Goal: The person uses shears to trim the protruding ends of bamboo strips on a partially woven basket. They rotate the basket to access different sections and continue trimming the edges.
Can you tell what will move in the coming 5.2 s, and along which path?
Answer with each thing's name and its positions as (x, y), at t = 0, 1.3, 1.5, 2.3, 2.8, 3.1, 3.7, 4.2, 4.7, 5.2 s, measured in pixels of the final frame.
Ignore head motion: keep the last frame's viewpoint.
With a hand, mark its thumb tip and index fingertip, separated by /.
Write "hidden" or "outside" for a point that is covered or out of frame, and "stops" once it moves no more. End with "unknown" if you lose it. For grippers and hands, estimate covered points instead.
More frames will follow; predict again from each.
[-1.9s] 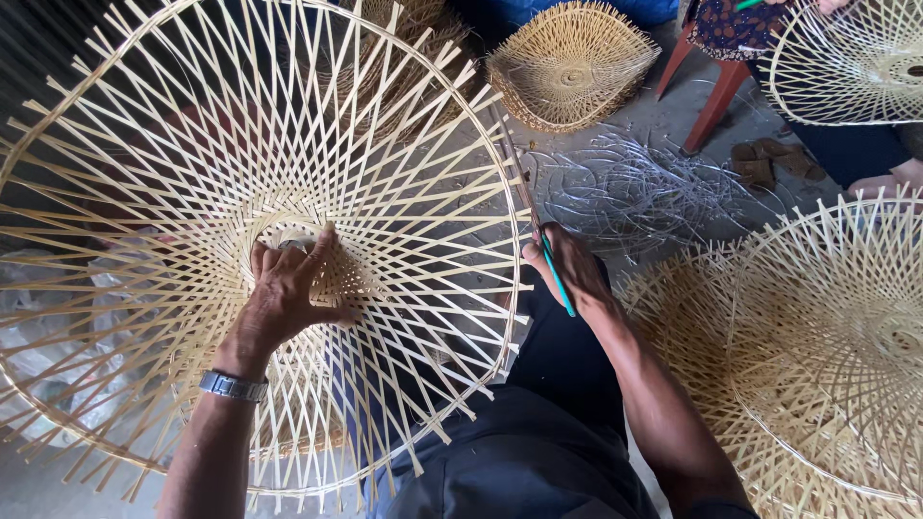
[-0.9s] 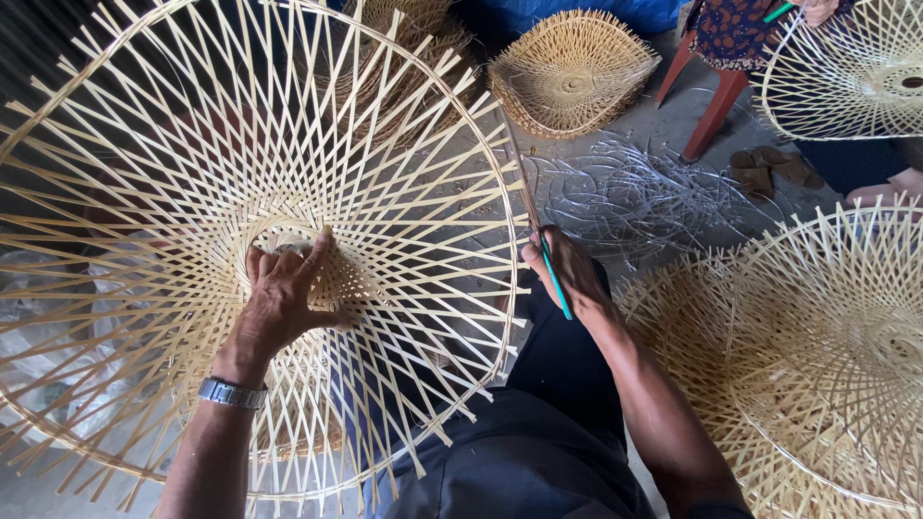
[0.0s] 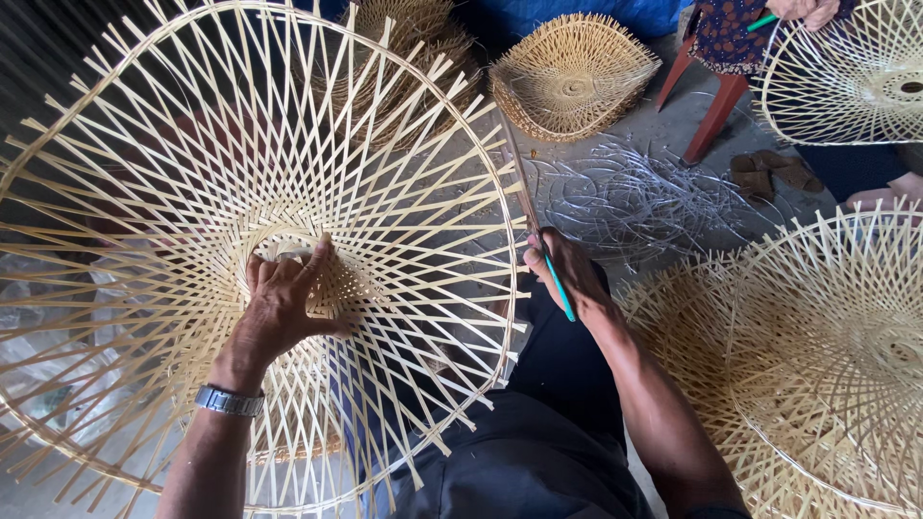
large woven bamboo basket: (274, 255) (266, 263) (266, 265) (257, 262) (262, 266) (261, 267) (254, 269) (260, 264) (261, 265) (260, 251)
shears with green handles: (535, 231) (526, 242) (526, 246) (526, 252) (524, 249) (523, 248) (534, 253) (521, 245) (522, 241) (527, 257)
left hand: (346, 340)/(328, 241) (339, 347)/(321, 248) (353, 335)/(309, 240) (347, 330)/(308, 230) (349, 339)/(318, 237) (347, 338)/(318, 237) (350, 321)/(312, 235) (352, 330)/(323, 237) (353, 331)/(326, 239) (350, 328)/(312, 230)
right hand: (527, 252)/(534, 244) (514, 258)/(536, 267) (512, 262)/(534, 271) (518, 267)/(528, 260) (515, 260)/(527, 264) (514, 261)/(531, 269) (525, 269)/(529, 273) (513, 262)/(523, 265) (515, 257)/(527, 268) (517, 273)/(520, 277)

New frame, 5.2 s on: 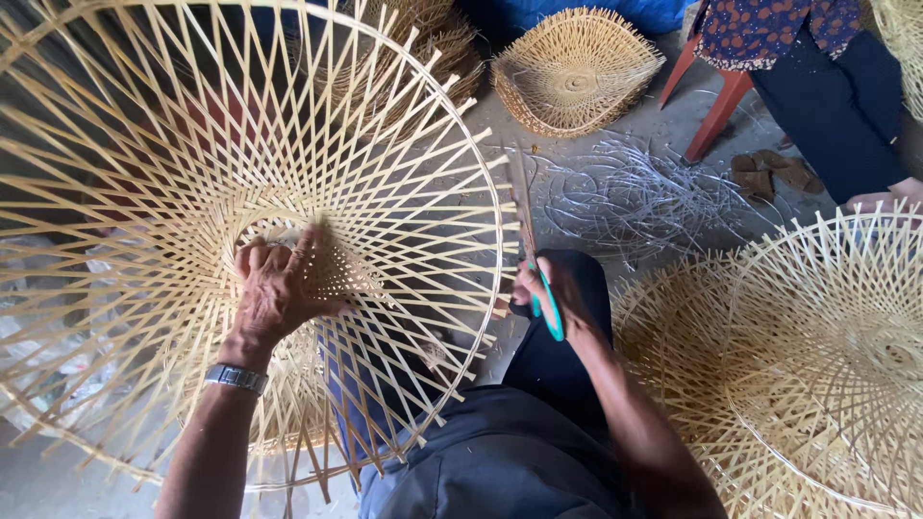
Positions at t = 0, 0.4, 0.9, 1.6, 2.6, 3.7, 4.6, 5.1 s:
large woven bamboo basket: (263, 242) (262, 228) (248, 219) (256, 223) (252, 240) stops
shears with green handles: (531, 252) (538, 241) (533, 256) (525, 234) (522, 247) (528, 243) (527, 233) (531, 230)
left hand: (352, 321)/(315, 223) (374, 265)/(293, 204) (362, 261)/(292, 186) (369, 271)/(304, 196) (363, 289)/(304, 211) stops
right hand: (520, 268)/(523, 272) (513, 274)/(518, 265) (524, 273)/(524, 277) (512, 251)/(520, 254) (512, 265)/(523, 264) (519, 261)/(524, 254) (515, 250)/(528, 251) (516, 248)/(525, 254)

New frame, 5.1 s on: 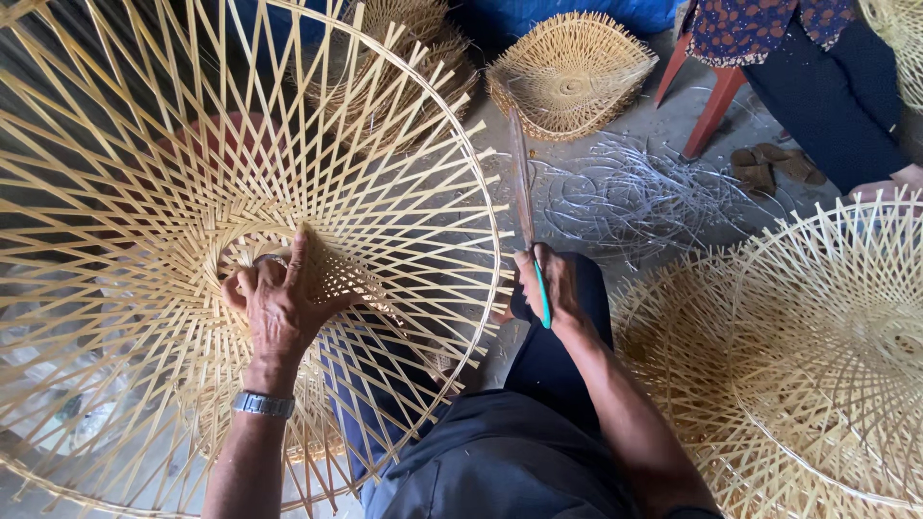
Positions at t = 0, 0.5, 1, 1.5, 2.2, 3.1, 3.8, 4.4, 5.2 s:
large woven bamboo basket: (248, 255) (245, 240) (246, 246) (245, 249) (244, 243) (227, 241) (219, 244) (229, 231) (228, 234)
shears with green handles: (528, 234) (531, 228) (527, 225) (525, 226) (543, 245) (509, 246) (514, 241) (523, 222) (520, 217)
left hand: (360, 302)/(304, 229) (347, 305)/(307, 222) (355, 307)/(310, 225) (353, 310)/(307, 230) (371, 280)/(273, 216) (347, 288)/(271, 212) (341, 291)/(263, 218) (342, 298)/(280, 209) (342, 299)/(283, 209)
right hand: (513, 252)/(523, 258) (522, 248)/(530, 234) (516, 240)/(520, 240) (514, 243)/(520, 246) (539, 265)/(537, 269) (497, 257)/(504, 267) (504, 251)/(511, 275) (516, 236)/(517, 240) (510, 230)/(515, 237)

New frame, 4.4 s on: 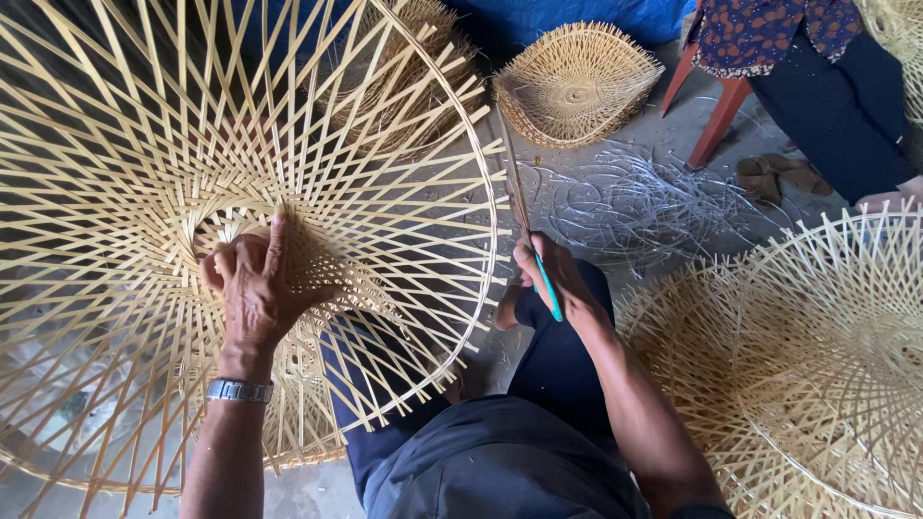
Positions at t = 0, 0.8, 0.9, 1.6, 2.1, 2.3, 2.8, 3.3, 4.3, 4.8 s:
large woven bamboo basket: (231, 235) (230, 238) (231, 237) (233, 244) (235, 237) (236, 238) (217, 235) (221, 242) (225, 244) (234, 254)
shears with green handles: (525, 231) (521, 225) (523, 225) (521, 241) (540, 247) (544, 250) (533, 253) (514, 229) (514, 250) (510, 239)
left hand: (342, 304)/(283, 213) (343, 305)/(285, 214) (343, 305)/(285, 214) (341, 311)/(286, 222) (358, 282)/(254, 219) (361, 269)/(259, 212) (342, 275)/(246, 206) (345, 283)/(256, 216) (336, 294)/(262, 216) (342, 311)/(280, 228)
right hand: (517, 245)/(518, 248) (512, 238)/(516, 245) (512, 240)/(517, 245) (513, 255)/(520, 270) (497, 282)/(506, 266) (518, 280)/(522, 264) (526, 273)/(524, 271) (504, 244)/(507, 248) (506, 263)/(515, 278) (502, 253)/(505, 263)

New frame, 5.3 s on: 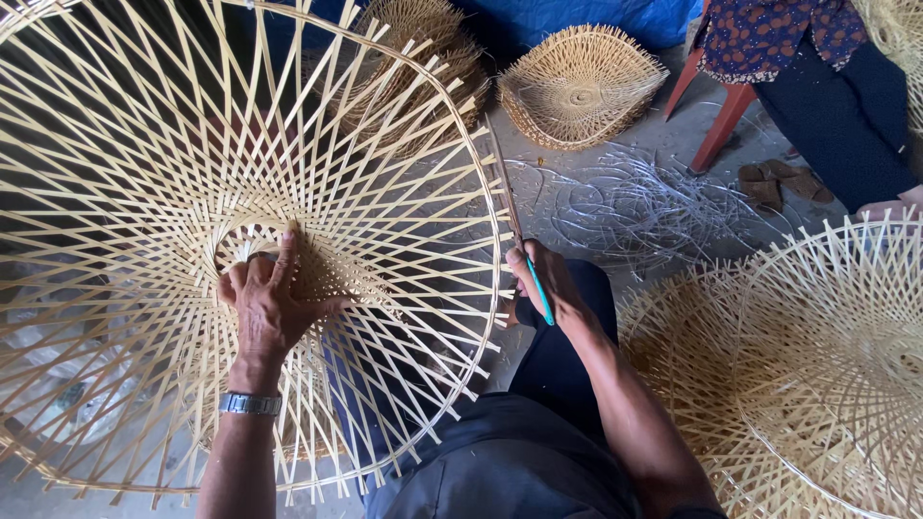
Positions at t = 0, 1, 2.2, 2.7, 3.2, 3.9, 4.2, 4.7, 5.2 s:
large woven bamboo basket: (245, 251) (245, 249) (261, 222) (268, 239) (267, 241) (264, 244) (264, 245) (263, 250) (257, 256)
shears with green handles: (519, 236) (522, 241) (544, 257) (528, 238) (528, 238) (529, 238) (526, 238) (525, 244) (536, 250)
left hand: (351, 311)/(293, 227) (347, 315)/(295, 232) (363, 267)/(301, 195) (365, 283)/(317, 212) (367, 288)/(319, 215) (362, 288)/(314, 218) (363, 292)/(314, 220) (362, 292)/(314, 222) (355, 301)/(309, 227)
right hand: (510, 249)/(514, 262) (513, 254)/(522, 275) (536, 274)/(539, 277) (518, 255)/(525, 259) (519, 255)/(523, 258) (520, 253)/(523, 263) (517, 254)/(524, 269) (515, 256)/(527, 276) (526, 263)/(532, 270)

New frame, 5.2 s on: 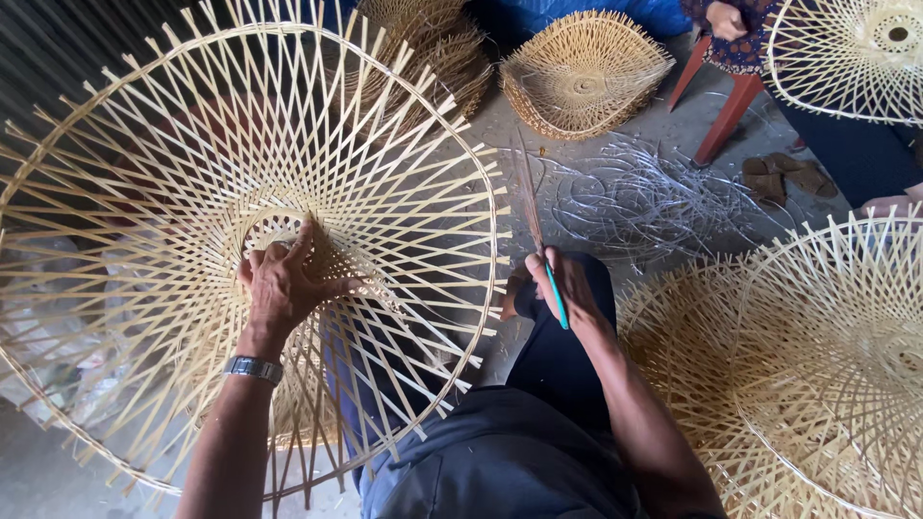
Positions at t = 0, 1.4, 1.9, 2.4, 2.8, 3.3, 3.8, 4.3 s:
large woven bamboo basket: (260, 249) (269, 259) (272, 261) (271, 262) (272, 264) (276, 265) (288, 257) (241, 201)
shears with green handles: (539, 245) (534, 231) (533, 230) (534, 249) (532, 247) (533, 243) (542, 256) (570, 270)
left hand: (358, 295)/(311, 221) (361, 306)/(326, 228) (362, 307)/(330, 229) (361, 306)/(323, 233) (363, 306)/(323, 235) (363, 306)/(324, 237) (370, 280)/(305, 230) (351, 235)/(271, 167)
right hand: (529, 258)/(535, 266) (528, 249)/(538, 251) (523, 247)/(544, 255) (530, 265)/(535, 268) (527, 262)/(533, 266) (525, 260)/(533, 275) (501, 288)/(502, 279) (541, 295)/(545, 289)

